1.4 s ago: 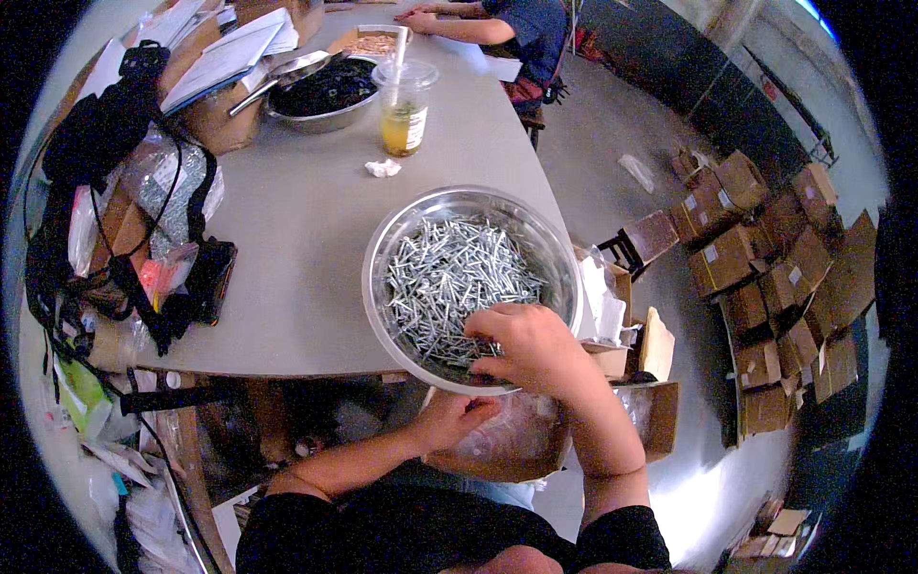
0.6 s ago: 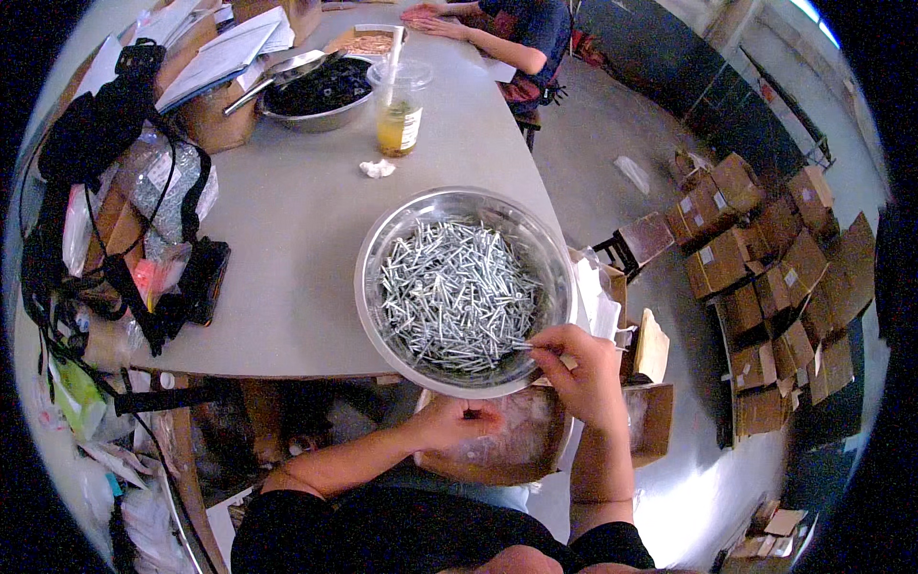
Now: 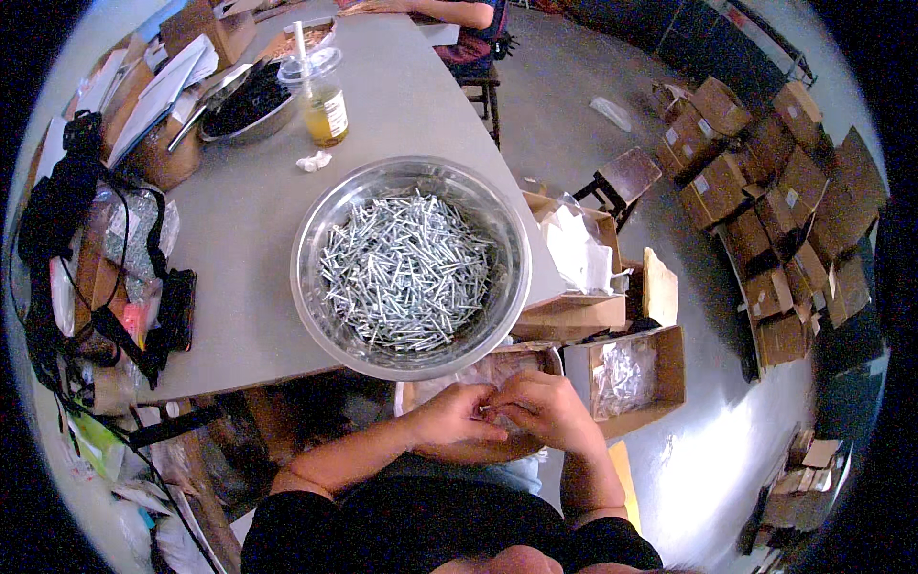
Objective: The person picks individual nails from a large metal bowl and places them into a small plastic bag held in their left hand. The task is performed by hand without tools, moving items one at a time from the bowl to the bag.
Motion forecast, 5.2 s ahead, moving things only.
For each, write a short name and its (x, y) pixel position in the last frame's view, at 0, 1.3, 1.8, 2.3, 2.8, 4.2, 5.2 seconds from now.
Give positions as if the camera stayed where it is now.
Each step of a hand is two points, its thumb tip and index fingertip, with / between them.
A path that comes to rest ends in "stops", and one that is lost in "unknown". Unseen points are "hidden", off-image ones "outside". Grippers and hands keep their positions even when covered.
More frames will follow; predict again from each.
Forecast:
small clear plastic bag: (491, 412) (504, 407) (509, 409) (620, 363) hidden hidden hidden
small clear plastic bag: hidden hidden hidden hidden (494, 402) (511, 390) (489, 408)
left hand: (502, 433)/(501, 410) (504, 402)/(502, 390) (509, 405)/(510, 395) (484, 407)/(489, 400) (495, 413)/(494, 404) (504, 409)/(496, 406) (504, 429)/(513, 405)
right hand: (505, 411)/(500, 403) (521, 404)/(526, 393) (526, 408)/(527, 400) (621, 366)/(629, 351) (449, 315)/(446, 295) (530, 395)/(535, 368) (494, 424)/(491, 410)

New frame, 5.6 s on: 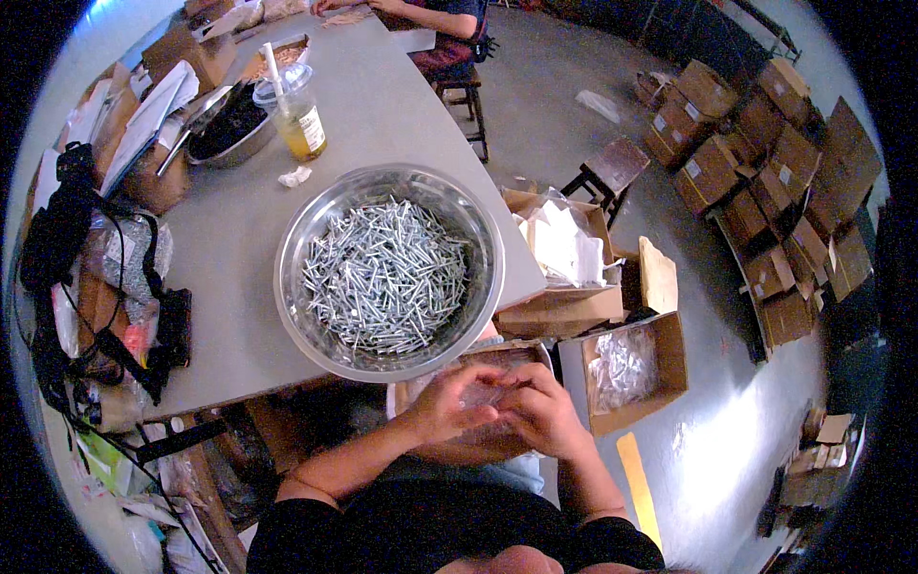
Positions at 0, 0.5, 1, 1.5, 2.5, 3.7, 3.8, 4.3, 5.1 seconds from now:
small clear plastic bag: (488, 399) (494, 401) (486, 409) (581, 399) hidden hidden hidden hidden hidden
small clear plastic bag: hidden hidden hidden hidden (478, 393) (481, 398) (486, 401) (488, 405) (497, 400)
left hand: (501, 416)/(502, 381) (491, 397)/(494, 381) (490, 408)/(485, 401) (479, 387)/(480, 375) (480, 399)/(481, 392) (488, 410)/(487, 398) (493, 422)/(492, 403) (501, 421)/(507, 393) (494, 399)/(496, 386)
right hand: (499, 416)/(501, 401) (513, 404)/(514, 396) (502, 408)/(504, 403) (584, 380)/(587, 375) (436, 304)/(429, 282) (501, 402)/(492, 387) (501, 404)/(496, 392) (496, 415)/(489, 400) (511, 401)/(515, 391)

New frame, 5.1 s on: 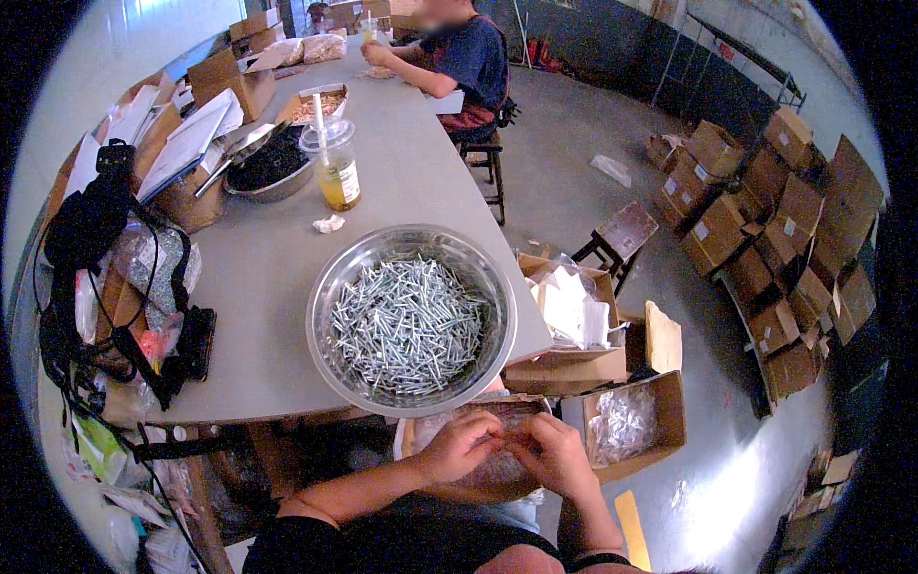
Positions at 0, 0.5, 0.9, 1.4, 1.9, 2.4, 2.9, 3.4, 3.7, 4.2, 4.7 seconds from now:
small clear plastic bag: (501, 446) (613, 425) hidden hidden hidden hidden hidden hidden hidden hidden hidden
small clear plastic bag: hidden hidden hidden (482, 425) (487, 433) (485, 433) (485, 432) (492, 434) (496, 446) (494, 454) (497, 457)
pinch of silver nails: hidden hidden hidden hidden hidden hidden (446, 315) (495, 426) (498, 442) hidden hidden
left hand: (498, 446)/(501, 434) (510, 457)/(516, 442) (501, 455)/(503, 453) (483, 439)/(488, 431) (490, 444)/(490, 436) (488, 442)/(490, 437) (490, 442)/(491, 439) (493, 455)/(491, 445) (505, 470)/(505, 451) (505, 484)/(511, 460) (494, 451)/(495, 441)
right hand: (514, 447)/(519, 438) (620, 424)/(625, 421) (566, 436)/(571, 428) (559, 435)/(555, 417) (514, 376)/(510, 358) (437, 319)/(427, 291) (452, 315)/(454, 305) (506, 432)/(497, 419) (514, 444)/(508, 435) (506, 463)/(501, 450) (511, 454)/(516, 446)

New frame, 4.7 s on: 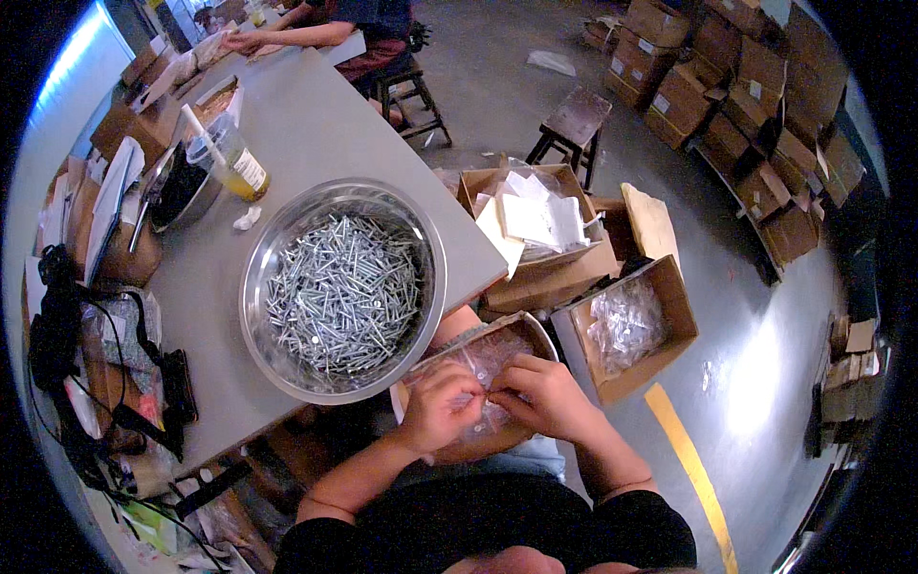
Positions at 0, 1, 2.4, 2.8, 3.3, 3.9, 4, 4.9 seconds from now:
small clear plastic bag: hidden hidden (477, 387) (473, 385) (470, 382) (465, 404) (468, 411) (578, 370)
pinch of silver nails: hidden hidden (384, 275) (363, 259) (370, 276) (452, 406) hidden hidden
left hand: (480, 399)/(477, 390) (476, 395)/(480, 382) (492, 407)/(469, 398) (493, 401)/(468, 394) (491, 398)/(466, 389) (498, 422)/(496, 394) (498, 435)/(501, 401) (499, 399)/(495, 380)
right hand: (498, 399)/(501, 389) (478, 318)/(474, 298) (376, 273)/(372, 258) (378, 268)/(370, 256) (379, 277)/(377, 269) (473, 420)/(461, 406) (481, 424)/(467, 410) (577, 361)/(578, 350)

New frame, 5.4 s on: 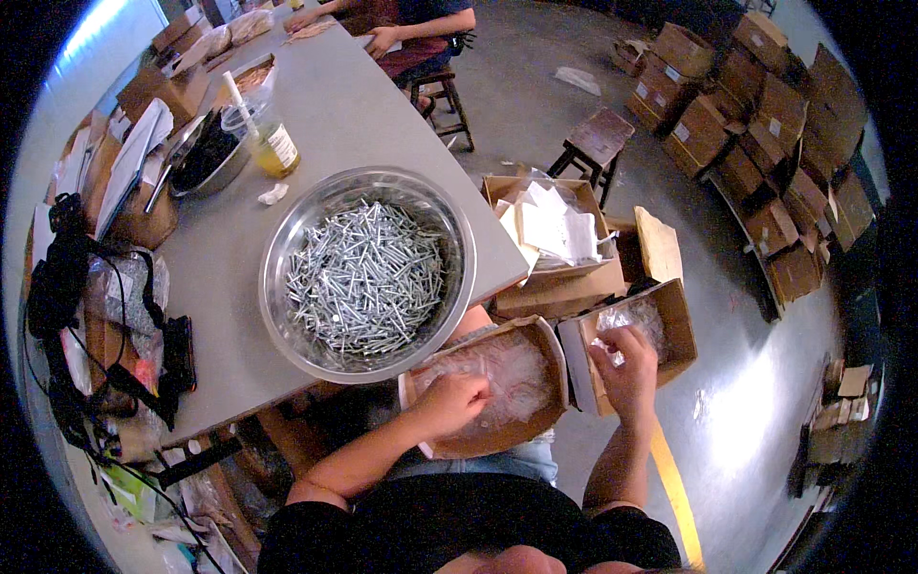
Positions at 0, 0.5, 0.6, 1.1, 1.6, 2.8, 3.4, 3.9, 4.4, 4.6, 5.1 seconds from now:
small clear plastic bag: (489, 386) (487, 382) (482, 380) (478, 383) (483, 382) (489, 394) (480, 407) (488, 397) (549, 370) hidden hidden
pinch of silver nails: hidden hidden hidden (380, 278) (375, 281) (490, 394) hidden hidden hidden hidden hidden
left hand: (483, 404)/(481, 396) (489, 398)/(493, 390) (488, 397)/(491, 390) (484, 399)/(485, 391) (492, 398)/(487, 393) (499, 413)/(487, 397) (502, 425)/(498, 399) (493, 394)/(489, 376) (499, 397)/(499, 385) (502, 417)/(509, 401) (501, 415)/(504, 404)
right hand: (595, 350)/(605, 340) (445, 291)/(437, 275) (413, 281)/(397, 262) (393, 280)/(382, 268) (385, 282)/(381, 275) (506, 394)/(503, 387) (490, 420)/(480, 407) (506, 398)/(506, 387) (575, 363)/(576, 359) (636, 343)/(644, 334) (444, 292)/(437, 273)

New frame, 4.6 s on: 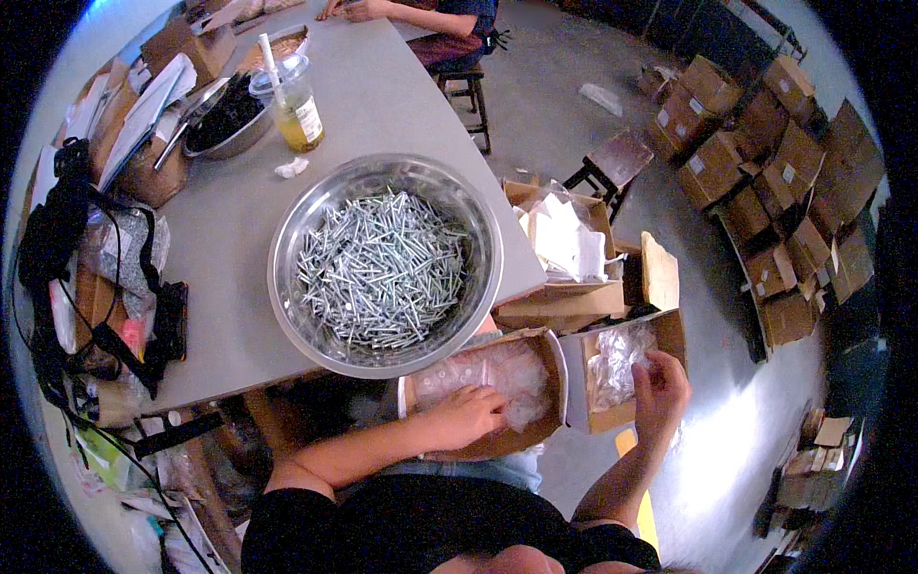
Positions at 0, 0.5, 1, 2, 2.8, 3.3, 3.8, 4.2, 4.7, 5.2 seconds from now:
small clear plastic bag: hidden (498, 410) (491, 388) (479, 390) (475, 403) (491, 398) (490, 411) hidden hidden hidden
pinch of silver nails: hidden hidden (405, 266) (409, 275) (474, 396) hidden hidden hidden hidden hidden
left hand: (495, 424)/(503, 409) (495, 422)/(499, 411) (490, 400)/(501, 389) (485, 404)/(486, 398) (501, 426)/(492, 403) (505, 409)/(496, 381) (496, 406)/(493, 398) (478, 412)/(483, 397) (492, 419)/(495, 412) (486, 424)/(493, 418)
right hand: (637, 367)/(646, 359) (464, 294)/(461, 273) (416, 275)/(408, 258) (417, 275)/(419, 268) (485, 414)/(479, 397) (509, 404)/(508, 394) (507, 409)/(515, 403) (636, 366)/(649, 352) (546, 321)/(551, 305) (449, 308)/(439, 278)

